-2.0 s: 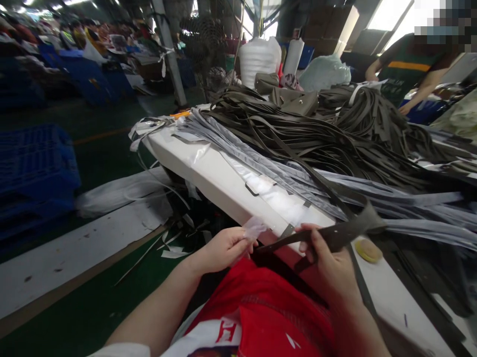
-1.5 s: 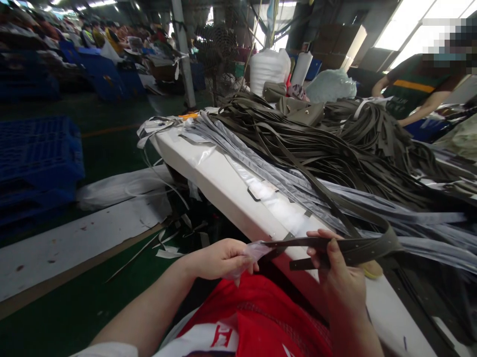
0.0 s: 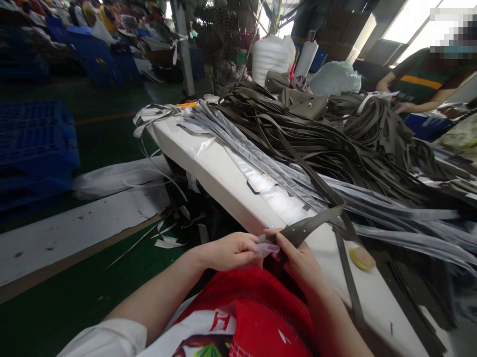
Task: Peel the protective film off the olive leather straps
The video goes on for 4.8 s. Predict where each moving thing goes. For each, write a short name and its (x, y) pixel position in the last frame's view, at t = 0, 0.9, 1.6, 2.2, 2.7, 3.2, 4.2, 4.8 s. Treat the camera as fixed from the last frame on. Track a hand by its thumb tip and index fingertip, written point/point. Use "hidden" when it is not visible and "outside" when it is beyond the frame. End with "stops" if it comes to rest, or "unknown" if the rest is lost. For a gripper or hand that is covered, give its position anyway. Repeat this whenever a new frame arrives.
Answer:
pair of olive leather straps: hidden (324, 250) (315, 253) (318, 230) (308, 218) (318, 234) (300, 232) (338, 225)
clear plastic film sleeve: (265, 248) (260, 250) (265, 261) (267, 249) (261, 238) (263, 253) (251, 245) (267, 240)
left hand: (266, 257)/(262, 273) (264, 261)/(257, 268) (263, 278)/(256, 281) (272, 244)/(270, 263) (263, 236)/(272, 242) (268, 242)/(262, 262) (254, 232)/(249, 246) (274, 231)/(266, 247)

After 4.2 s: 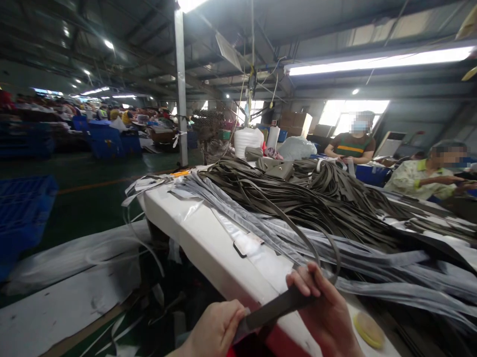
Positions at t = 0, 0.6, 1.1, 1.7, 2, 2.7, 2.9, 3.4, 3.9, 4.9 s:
pair of olive leather straps: (287, 300) (321, 285) (301, 293) (300, 298) (309, 322) (320, 296) (308, 305) (313, 308) (328, 300) (323, 294)
clear plastic film sleeve: (240, 331) (258, 320) (203, 322) (204, 330) (205, 332) (219, 321) (215, 324) (210, 325) (221, 325) (224, 329)
left hand: (242, 310)/(238, 334) (263, 304)/(259, 332) (256, 295)/(255, 307) (256, 310)/(254, 323) (262, 315)/(258, 336) (280, 301)/(278, 327) (280, 301)/(279, 327) (273, 305)/(269, 332) (294, 300)/(290, 321) (296, 297)/(294, 319)
right hand: (317, 270)/(312, 267) (309, 275)/(293, 275) (313, 270)/(305, 269) (314, 278)/(295, 274) (348, 284)/(340, 278) (295, 293)/(276, 281) (310, 281)/(288, 274) (342, 274)/(335, 262) (313, 283)/(291, 275) (313, 280)/(292, 273)

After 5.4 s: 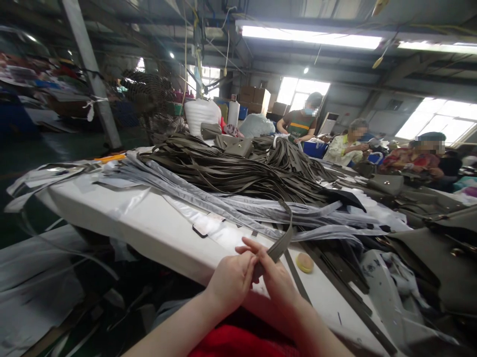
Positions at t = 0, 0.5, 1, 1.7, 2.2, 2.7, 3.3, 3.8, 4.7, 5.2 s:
pair of olive leather straps: (277, 250) (295, 255) (298, 243) (319, 211) (329, 216) (332, 210) (324, 217) (276, 254) (236, 312) (210, 218)
clear plastic film sleeve: (175, 310) hidden hidden (241, 288) (253, 280) (254, 288) (256, 292) (259, 271) (219, 319) (210, 218)
left hand: (256, 258)/(255, 277) (267, 260)/(264, 278) (274, 253)/(271, 270) (294, 219)/(291, 237) (312, 215)/(304, 237) (324, 200)/(315, 221) (324, 203)/(315, 221) (317, 196)/(309, 219) (254, 217)/(260, 223) (19, 134)/(32, 142)
right hand: (266, 242)/(249, 237) (277, 249)/(258, 244) (286, 240)/(267, 236) (324, 194)/(294, 200) (375, 166)/(345, 180) (360, 173)/(333, 179) (340, 190)/(324, 189) (327, 228)/(298, 210) (248, 291)/(245, 289) unknown

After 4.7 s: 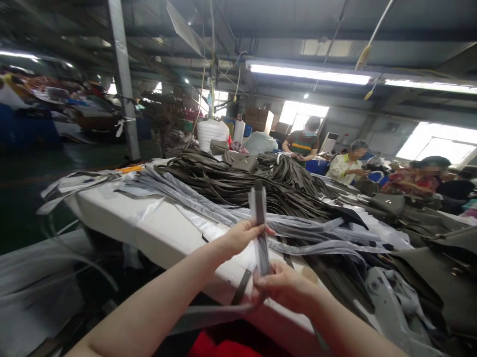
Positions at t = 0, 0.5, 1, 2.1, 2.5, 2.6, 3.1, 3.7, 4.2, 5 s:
pair of olive leather straps: (250, 307) (219, 228) (248, 212) hidden hidden hidden hidden hidden hidden hidden
clear plastic film sleeve: (235, 312) (219, 228) (248, 212) hidden hidden hidden hidden hidden hidden hidden
clear plastic film sleeve: hidden hidden hidden (230, 250) (230, 250) (230, 250) (233, 264) (241, 269) (161, 291) (186, 280)
left hand: (264, 225)/(268, 232) (80, 149)/(86, 155) (179, 186)/(166, 179) (220, 235)/(213, 223) (219, 235)/(214, 225) (219, 234)/(214, 226) (222, 263)/(226, 260) (242, 285)/(246, 279) (176, 319)/(177, 331) (184, 301)/(196, 305)

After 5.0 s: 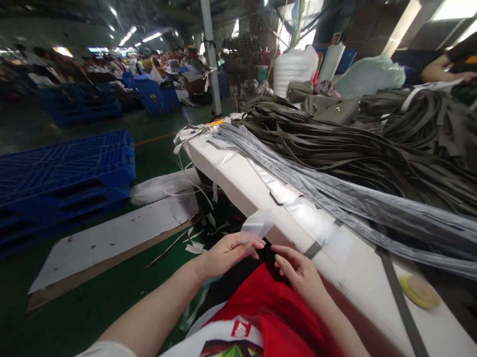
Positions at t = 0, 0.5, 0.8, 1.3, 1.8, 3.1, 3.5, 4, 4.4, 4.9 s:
clear plastic film sleeve: (255, 226) (283, 257) (285, 256) (287, 265) (293, 267) (291, 244) (292, 205) (289, 198) stops
pair of olive leather straps: hidden hidden hidden hidden hidden hidden hidden (396, 149) (373, 153) (441, 146)
left hand: (253, 245)/(262, 250) (277, 277)/(284, 287) (277, 274)/(285, 287) (279, 283)/(287, 297) (280, 286)/(287, 300) (297, 262)/(289, 275) (291, 212)/(289, 222) (286, 203)/(287, 208) stops
right hand: (278, 255)/(272, 251) (278, 261)/(277, 260) (283, 264)/(284, 264) (283, 268)/(283, 271) (283, 272)/(282, 264) (286, 257)/(296, 264) (344, 205)/(342, 206) (399, 163)/(406, 161) (375, 168)/(375, 171) (452, 168)/outside

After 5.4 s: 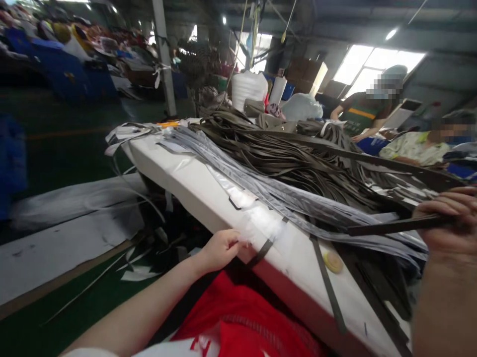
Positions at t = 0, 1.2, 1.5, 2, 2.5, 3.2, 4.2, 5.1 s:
clear plastic film sleeve: (245, 247) (237, 276) (238, 266) (231, 271) (236, 283) (243, 281) (239, 271) (242, 273)
pair of olive leather straps: (395, 169) (299, 238) (299, 236) (316, 235) (306, 236) (276, 232) (295, 266) (277, 243)
left hand: (247, 241)/(247, 250) (242, 294)/(240, 311) (242, 283)/(240, 299) (228, 286)/(228, 300) (237, 301)/(235, 320) (242, 291)/(242, 306) (242, 288)/(240, 296) (244, 272)/(246, 291)
right hand: (450, 193)/(464, 192) (288, 280)/(271, 265) (290, 284)/(272, 260) (301, 249)/(295, 245) (291, 258)/(283, 255) (250, 267)/(244, 267) (352, 228)/(333, 233) (288, 227)/(266, 229)

